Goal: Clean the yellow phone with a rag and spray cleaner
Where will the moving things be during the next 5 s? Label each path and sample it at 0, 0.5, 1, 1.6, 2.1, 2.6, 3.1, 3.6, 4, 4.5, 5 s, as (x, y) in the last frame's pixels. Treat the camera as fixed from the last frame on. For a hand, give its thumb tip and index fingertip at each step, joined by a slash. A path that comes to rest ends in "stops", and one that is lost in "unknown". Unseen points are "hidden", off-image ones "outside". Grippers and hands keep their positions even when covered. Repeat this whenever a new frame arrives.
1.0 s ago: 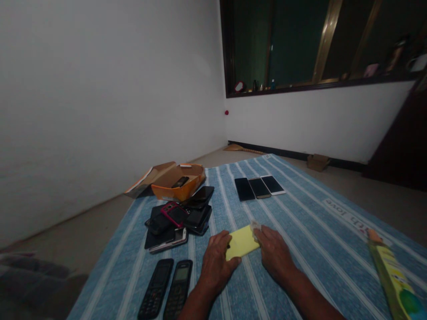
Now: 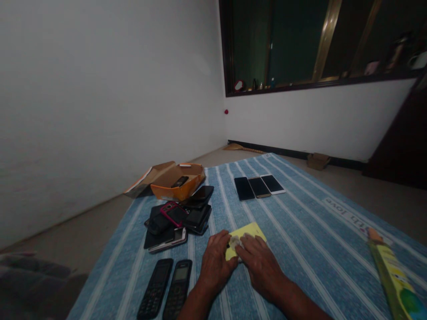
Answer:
small gray rag: (236, 243) (236, 242) (235, 242) (235, 242) (235, 242) (235, 242) (234, 243) (235, 242) (242, 235) (251, 227) (252, 226)
right hand: (249, 259)/(234, 249) (248, 259)/(234, 248) (248, 258)/(234, 249) (248, 258)/(233, 248) (248, 258)/(233, 248) (248, 259)/(234, 249) (247, 259)/(234, 249) (248, 258)/(234, 249) (255, 252)/(239, 240) (261, 240)/(247, 230) (262, 239)/(248, 230)

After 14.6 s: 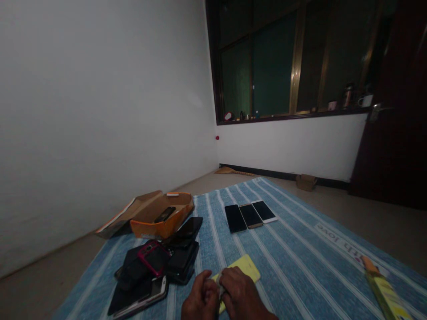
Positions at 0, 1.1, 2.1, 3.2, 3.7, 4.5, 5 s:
small gray rag: (220, 283) hidden (221, 274) (220, 274) (226, 267) (224, 266) (242, 255)
right hand: (227, 298)/(218, 294) (228, 289)/(223, 290) (211, 310)/(211, 307) (214, 308)/(207, 302) (226, 299)/(218, 299) (219, 291)/(214, 291) (249, 268)/(238, 264)

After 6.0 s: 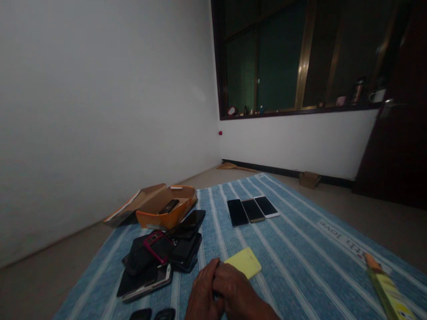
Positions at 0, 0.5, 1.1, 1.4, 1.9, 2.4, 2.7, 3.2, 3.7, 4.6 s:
small gray rag: hidden hidden (255, 260) (237, 273) (219, 278) (218, 272) (221, 262) (244, 249) (257, 259) (248, 262)
yellow phone: (240, 268) (234, 274) (238, 273) (240, 271) (238, 271) (239, 270) (238, 270) (235, 273) stops
left hand: (219, 289)/(218, 262) (225, 296)/(220, 264) (225, 298)/(222, 267) (223, 299)/(221, 268) (211, 283)/(216, 260) (215, 271)/(215, 261) (215, 272)/(216, 261) (219, 283)/(218, 263) (219, 282)/(219, 264) (219, 272)/(224, 266)
right hand: (212, 293)/(202, 293) (242, 264)/(232, 265) (262, 284)/(246, 271) (241, 298)/(228, 291) (212, 304)/(206, 303) (208, 301)/(196, 290) (221, 278)/(211, 280) (250, 262)/(239, 257) (259, 279)/(246, 273) (251, 278)/(240, 280)

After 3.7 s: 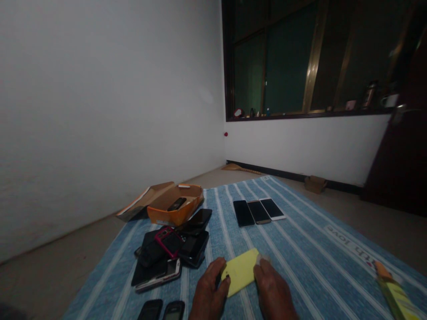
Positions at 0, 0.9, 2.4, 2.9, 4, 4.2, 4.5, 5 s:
small gray rag: (262, 259) (254, 261) (246, 270) (228, 279) (237, 262) (228, 267) (233, 257) (241, 251)
left hand: (226, 278)/(226, 261) (226, 268)/(231, 263) (226, 268)/(231, 263) (223, 266)/(227, 262) (222, 271)/(227, 263) (222, 273)/(227, 264) (222, 268)/(229, 262) (224, 267)/(230, 261)
right hand: (264, 279)/(251, 272) (257, 277)/(246, 278) (250, 285)/(239, 282) (221, 297)/(214, 283) (240, 276)/(230, 271) (231, 283)/(217, 273) (238, 269)/(227, 267) (247, 263)/(237, 265)

